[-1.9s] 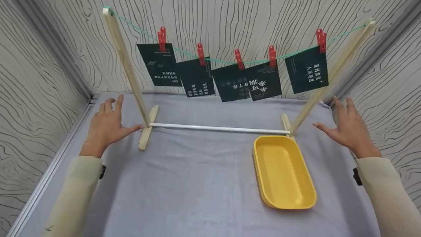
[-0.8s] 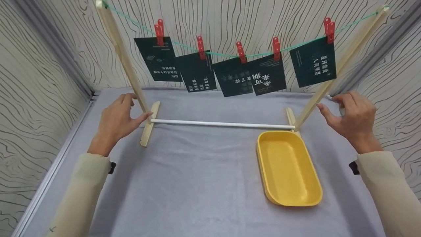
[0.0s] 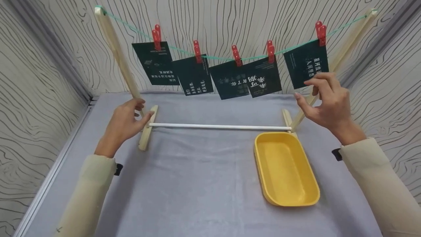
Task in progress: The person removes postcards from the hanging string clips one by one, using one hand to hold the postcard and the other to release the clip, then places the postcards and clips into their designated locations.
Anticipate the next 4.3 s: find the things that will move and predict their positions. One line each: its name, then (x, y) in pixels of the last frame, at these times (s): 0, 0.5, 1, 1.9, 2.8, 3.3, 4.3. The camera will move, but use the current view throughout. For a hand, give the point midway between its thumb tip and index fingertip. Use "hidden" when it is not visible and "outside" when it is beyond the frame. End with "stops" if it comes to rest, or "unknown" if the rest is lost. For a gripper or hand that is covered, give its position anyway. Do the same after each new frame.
left hand: (154, 113) (157, 107) (159, 106) (161, 98) (161, 89) (160, 87) (160, 85)
right hand: (307, 94) (293, 81) (275, 75) (258, 53) (220, 51) (203, 49) (185, 43)

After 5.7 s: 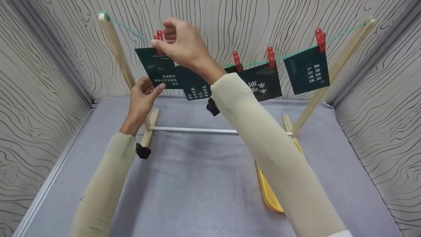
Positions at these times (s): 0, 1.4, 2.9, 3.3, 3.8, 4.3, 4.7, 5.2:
dark green postcard with planet drawing: (158, 68) (157, 72) (157, 74) (157, 73) (157, 72) (154, 72) (152, 76) (153, 78)
red plastic clip: (159, 43) (158, 45) (158, 51) (160, 48) (164, 40) (169, 39) (175, 35) (180, 35)
left hand: (166, 86) (161, 84) (162, 87) (161, 86) (161, 85) (158, 87) (156, 90) (157, 92)
right hand: (163, 40) (160, 41) (160, 48) (162, 45) (166, 38) (172, 35) (179, 32) (183, 35)

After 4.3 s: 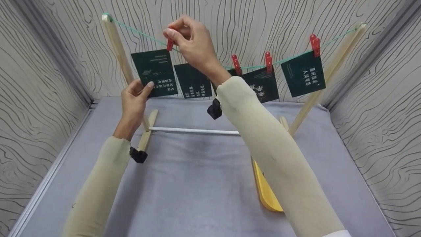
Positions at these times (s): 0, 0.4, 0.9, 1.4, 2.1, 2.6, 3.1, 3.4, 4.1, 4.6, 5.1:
dark green postcard with planet drawing: (155, 73) (152, 77) (153, 79) (159, 84) (166, 93) (178, 104) (183, 110) (188, 118) (199, 139) (206, 156) (214, 165)
red plastic clip: (170, 41) (177, 38) (181, 38) (180, 53) (202, 78) (217, 99) (228, 107) (235, 113) (245, 126) (255, 133) (260, 145)
left hand: (158, 88) (156, 90) (157, 92) (162, 97) (168, 107) (178, 116) (182, 122) (187, 128) (198, 149) (206, 163) (213, 174)
right hand: (174, 37) (180, 35) (184, 37) (181, 53) (203, 78) (219, 100) (231, 109) (237, 116) (247, 132) (256, 140) (261, 152)

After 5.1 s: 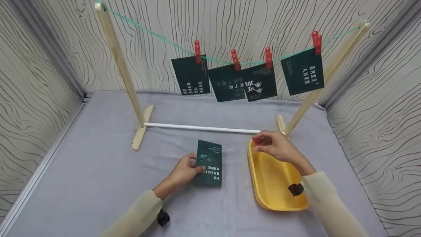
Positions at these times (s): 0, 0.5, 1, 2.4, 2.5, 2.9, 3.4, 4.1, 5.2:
red plastic clip: (257, 143) (260, 148) (259, 151) stops
left hand: (209, 171) (211, 173) (211, 174) (209, 171) (209, 172) (208, 174) (206, 175) (203, 169) (201, 160)
right hand: (258, 150) (260, 158) (261, 157) (263, 157) (262, 157) (262, 157) (262, 157) (262, 154) (252, 141)

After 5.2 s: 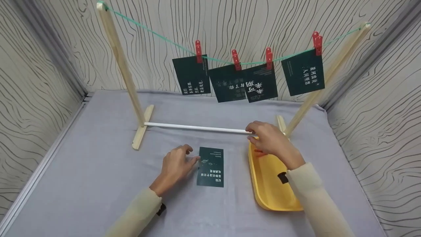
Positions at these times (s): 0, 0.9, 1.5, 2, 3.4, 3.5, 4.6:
left hand: (200, 160) (200, 146) (197, 133) (193, 121) (188, 95) (188, 94) (192, 90)
right hand: (252, 142) (239, 118) (245, 93) (240, 78) (215, 55) (212, 55) (201, 49)

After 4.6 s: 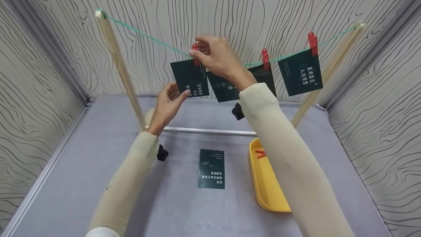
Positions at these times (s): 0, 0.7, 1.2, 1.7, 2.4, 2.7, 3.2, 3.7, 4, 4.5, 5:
dark green postcard with three text lines: (190, 78) (189, 81) (190, 81) (190, 81) (192, 82) (192, 83) (191, 83) (192, 85) (190, 88) (190, 92) (192, 96)
red plastic clip: (196, 55) (196, 57) (197, 56) (197, 57) (196, 60) (197, 57) (198, 54) (202, 51) (203, 49) (206, 49) (210, 51)
left hand: (192, 93) (191, 90) (191, 90) (192, 89) (195, 92) (195, 91) (194, 92) (194, 94) (193, 96) (193, 101) (195, 104)
right hand: (198, 53) (197, 56) (198, 55) (198, 56) (197, 58) (198, 58) (200, 54) (205, 52) (207, 50) (211, 49) (216, 53)

